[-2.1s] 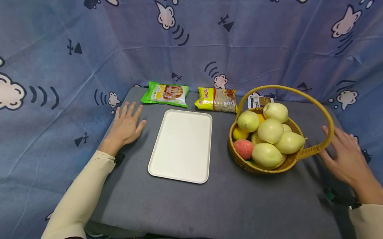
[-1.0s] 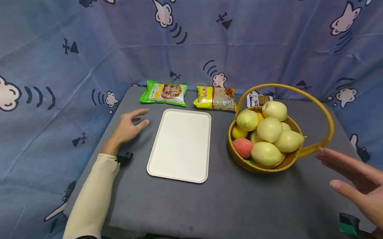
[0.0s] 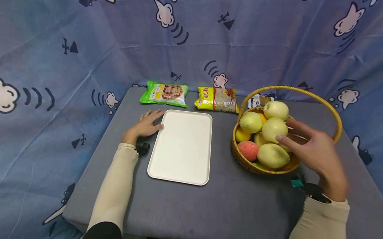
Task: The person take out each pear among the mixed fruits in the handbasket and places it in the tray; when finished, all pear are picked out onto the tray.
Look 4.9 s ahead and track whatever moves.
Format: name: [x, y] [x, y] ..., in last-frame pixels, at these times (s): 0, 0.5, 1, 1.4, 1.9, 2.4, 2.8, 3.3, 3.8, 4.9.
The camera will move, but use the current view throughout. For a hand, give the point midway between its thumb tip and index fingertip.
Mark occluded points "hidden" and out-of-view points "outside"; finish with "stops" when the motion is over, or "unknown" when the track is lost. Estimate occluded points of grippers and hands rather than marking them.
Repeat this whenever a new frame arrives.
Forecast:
pale yellow-green pear: [275, 130] [277, 130] [277, 132] [284, 131] [255, 120] [212, 110] [190, 106] [176, 108] [174, 113] [171, 114]
right hand: [288, 129] [286, 127] [282, 128] [289, 126] [262, 119] [219, 109] [197, 105] [182, 107] [179, 111] [207, 125]

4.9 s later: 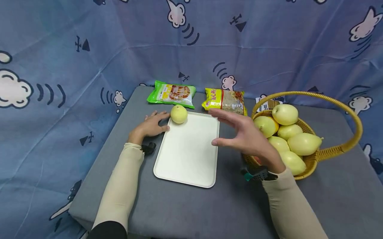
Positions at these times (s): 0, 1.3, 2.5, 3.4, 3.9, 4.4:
pale yellow-green pear: [264, 126] [263, 126] [271, 122] [237, 110] [216, 107] [203, 109]
right hand: [217, 128] [266, 127] [276, 119] [243, 107] [222, 103] [209, 105]

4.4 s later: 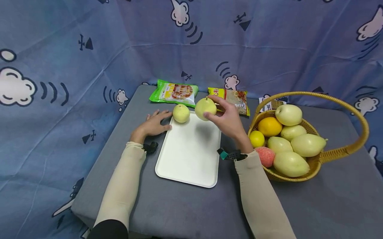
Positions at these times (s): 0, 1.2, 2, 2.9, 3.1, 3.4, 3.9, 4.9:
pale yellow-green pear: [205, 109] [199, 115] stops
pale yellow-green pear: [291, 164] [291, 164] hidden [291, 162] [290, 161] [290, 156] [287, 149] [223, 125]
right hand: [212, 105] [207, 113] [257, 140] [293, 159] [294, 157] [294, 152] [290, 145] [228, 124]

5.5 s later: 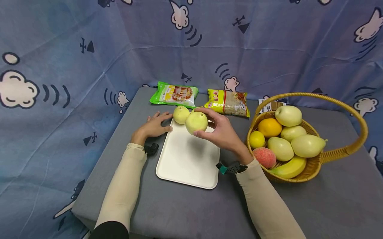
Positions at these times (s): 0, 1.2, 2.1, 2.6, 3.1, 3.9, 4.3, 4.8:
pale yellow-green pear: [196, 123] [178, 131] stops
right hand: [201, 122] [183, 129] [231, 145] [291, 139] [303, 136] [307, 144] [305, 140] [307, 136]

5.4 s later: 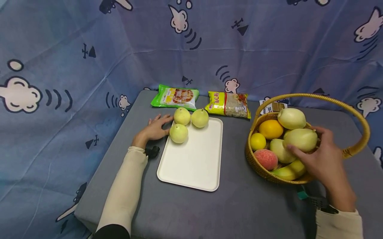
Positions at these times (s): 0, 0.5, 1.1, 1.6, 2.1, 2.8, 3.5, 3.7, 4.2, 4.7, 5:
pale yellow-green pear: [300, 141] [280, 135] [226, 134] [206, 134] [197, 137] stops
right hand: [306, 136] [285, 132] [231, 133] [211, 134] [202, 136] [206, 136] [259, 141] [274, 137] [286, 138] [283, 142] [283, 146]

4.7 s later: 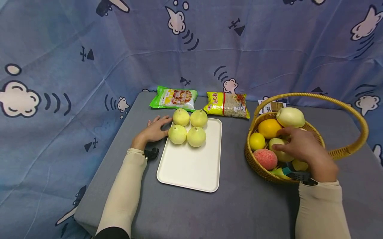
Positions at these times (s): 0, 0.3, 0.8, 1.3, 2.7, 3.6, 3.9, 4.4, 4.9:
pale yellow-green pear: [281, 149] [281, 149] [281, 149] [285, 146] [203, 146] [175, 152] [173, 152] stops
right hand: [282, 142] [282, 145] [283, 146] [287, 142] [208, 145] [180, 151] [178, 151] [177, 148] [211, 144]

